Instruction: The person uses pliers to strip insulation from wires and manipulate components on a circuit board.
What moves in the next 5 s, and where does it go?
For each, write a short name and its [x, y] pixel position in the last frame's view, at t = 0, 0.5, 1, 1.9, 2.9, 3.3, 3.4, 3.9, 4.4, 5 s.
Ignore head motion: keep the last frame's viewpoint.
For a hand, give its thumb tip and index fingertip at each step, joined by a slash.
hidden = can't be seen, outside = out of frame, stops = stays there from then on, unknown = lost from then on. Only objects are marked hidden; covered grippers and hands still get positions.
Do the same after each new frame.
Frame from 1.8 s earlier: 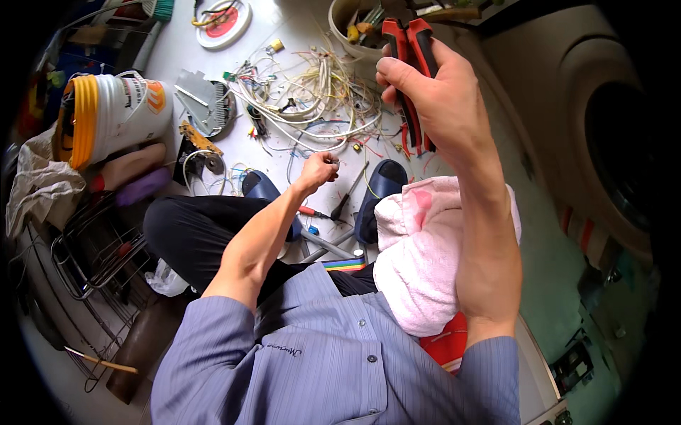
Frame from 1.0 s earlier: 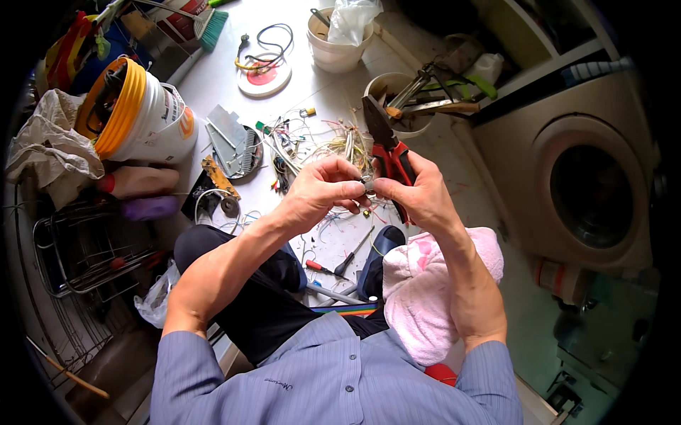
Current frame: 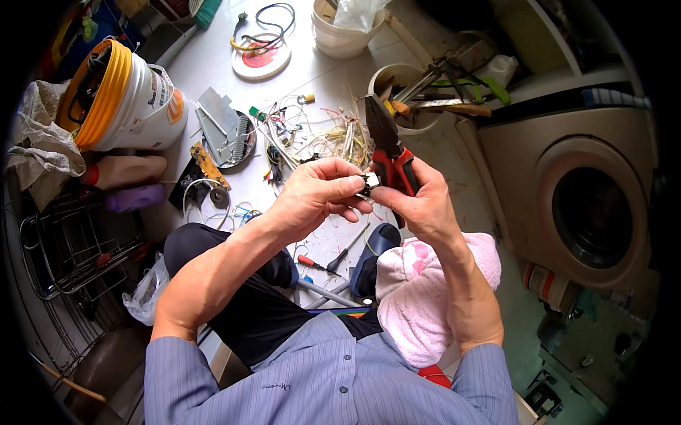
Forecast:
red and black pliers: [392, 155] [408, 147] [414, 144] [395, 150] [385, 163] [392, 158] [389, 161] [376, 165] [386, 167] [389, 166]
small black and metal electronic component: [369, 182] [376, 178] [376, 175] [371, 179] [333, 134] [332, 136] [334, 140] [331, 129] [337, 133] [344, 139]
left hand: [357, 177]/[363, 177] [361, 177]/[365, 174] [363, 178]/[371, 182] [366, 185]/[377, 161] [328, 144]/[330, 129] [331, 146]/[330, 130] [335, 149]/[333, 134] [327, 137]/[334, 128] [328, 138]/[336, 126] [341, 147]/[345, 135]
right hand: [378, 193]/[377, 163] [390, 176]/[386, 159] [388, 171]/[390, 153] [386, 167]/[375, 166] [399, 180]/[389, 151] [410, 173]/[401, 141] [409, 172]/[399, 142] [381, 186]/[379, 171] [388, 190]/[384, 168] [406, 180]/[400, 150]

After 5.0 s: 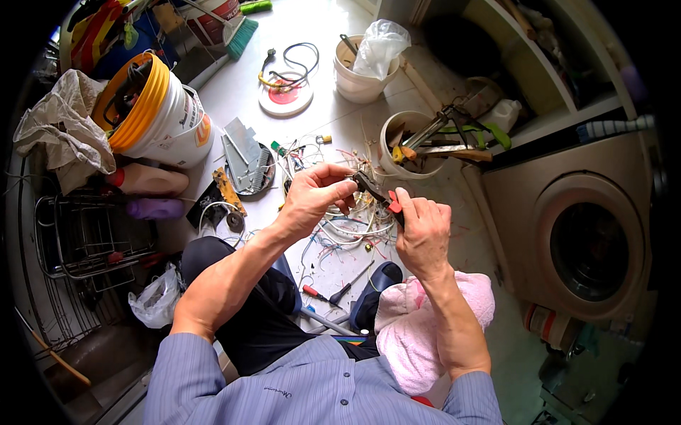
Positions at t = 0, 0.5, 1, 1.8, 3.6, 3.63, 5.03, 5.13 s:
small black and metal electronic component: [352, 178] [347, 180] [350, 186] [353, 183] [358, 196] [360, 197] [370, 215] [371, 215]
left hand: [350, 185]/[354, 175] [351, 186]/[354, 178] [341, 183]/[359, 175] [353, 195]/[359, 177] [356, 201]/[365, 190] [359, 203]/[366, 193] [365, 219]/[372, 204] [364, 218]/[372, 205]
right hand: [406, 217]/[401, 190] [390, 223]/[391, 209] [395, 222]/[392, 202] [398, 224]/[398, 205] [387, 222]/[389, 209] [387, 219]/[390, 205] [378, 213]/[377, 206] [378, 215]/[377, 207]

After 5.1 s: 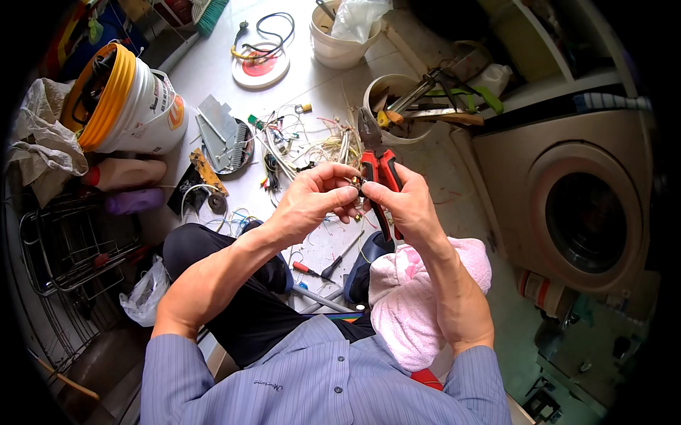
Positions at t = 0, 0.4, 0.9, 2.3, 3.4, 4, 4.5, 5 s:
red and black pliers: [379, 165] [384, 162] [387, 161] [371, 171] [396, 171] [390, 182] [388, 183] [382, 185]
small black and metal electronic component: [359, 186] [359, 185] [359, 180] [364, 190] [353, 174] [342, 163] [338, 166] [331, 162]
left hand: [352, 191]/[359, 175] [352, 191]/[363, 173] [347, 184]/[362, 172] [355, 183]/[363, 197] [344, 179]/[355, 161] [336, 170]/[340, 151] [336, 177]/[336, 156] [334, 170]/[329, 155]
right hand: [366, 185]/[365, 177] [371, 187]/[369, 174] [374, 189]/[371, 173] [375, 187]/[377, 169] [384, 184]/[383, 176] [390, 197]/[389, 171] stops

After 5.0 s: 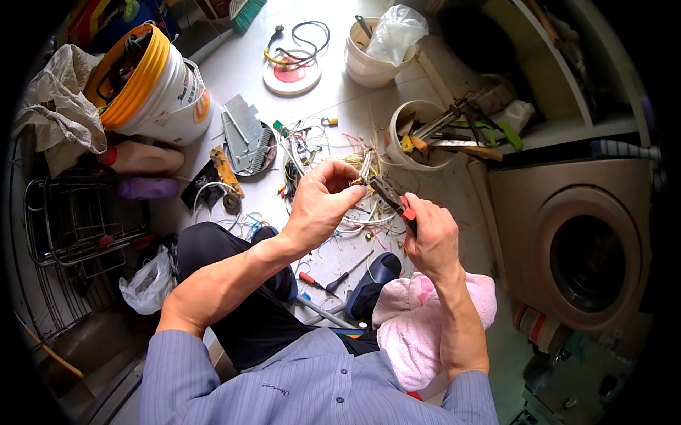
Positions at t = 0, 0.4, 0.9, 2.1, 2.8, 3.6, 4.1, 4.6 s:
left hand: [363, 191]/[359, 175] [364, 197]/[363, 181] [365, 194]/[364, 180] [359, 181]/[360, 174] [363, 191]/[360, 181] [359, 187]/[360, 181] [353, 177]/[369, 170] [352, 176]/[362, 169]
right hand: [411, 222]/[410, 195] [417, 213]/[414, 186] [421, 210]/[419, 182] [420, 210]/[418, 182] [420, 214]/[416, 187] [410, 224]/[408, 206] [405, 225]/[406, 201] [399, 233]/[397, 214]

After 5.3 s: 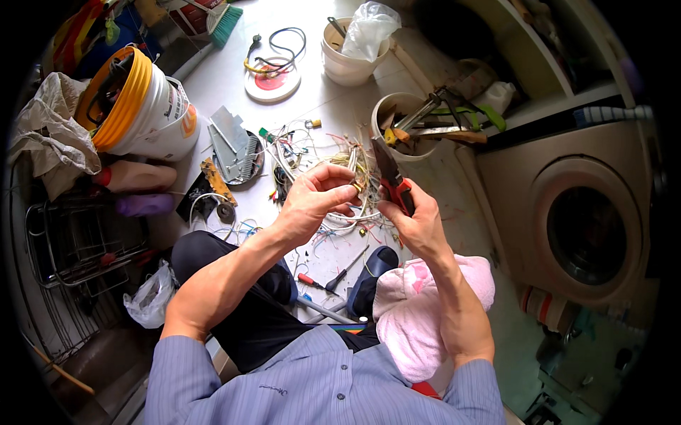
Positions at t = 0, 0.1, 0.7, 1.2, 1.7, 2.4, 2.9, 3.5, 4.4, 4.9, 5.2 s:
red and black pliers: [396, 186] [397, 186] [385, 187] [389, 183] [402, 185] [396, 196] [398, 196] [393, 199] [378, 206] [387, 199] [384, 201]
small black and metal electronic component: [356, 186] [359, 191] [363, 200] [364, 204] [357, 193] [349, 184] [350, 179] [349, 180] stops
left hand: [351, 190]/[354, 175] [354, 195]/[356, 181] [355, 206]/[363, 191] [356, 206]/[364, 182] [348, 191]/[360, 181] [340, 180]/[344, 177] [347, 184]/[349, 176] [349, 186]/[348, 177] [339, 182]/[346, 177] stops
right hand: [382, 205]/[385, 192] [378, 205]/[385, 191] [366, 209]/[370, 189] [370, 210]/[374, 192] [394, 190]/[381, 188] [407, 205]/[399, 179] [414, 206]/[402, 179] [406, 202]/[397, 179] [373, 222]/[372, 211] [390, 212]/[389, 191] [392, 212]/[389, 190]

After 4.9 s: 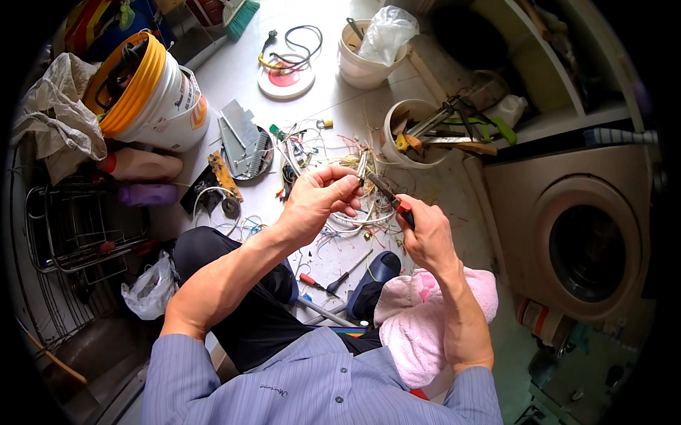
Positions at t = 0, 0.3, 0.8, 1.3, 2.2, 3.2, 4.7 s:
red and black pliers: [398, 205] [395, 208] [392, 206] [392, 205] [395, 202] [394, 219] [406, 203]
left hand: [351, 177]/[358, 177] [352, 180]/[356, 180] [356, 180]/[357, 187] [350, 182]/[361, 183] [352, 189]/[362, 178] [352, 183]/[359, 177] [357, 195]/[360, 186]
right hand: [400, 218]/[400, 198] [402, 218]/[401, 196] [395, 221]/[397, 209] [397, 215]/[399, 201] [403, 217]/[401, 197] [393, 235]/[394, 235] [428, 212]/[423, 186]

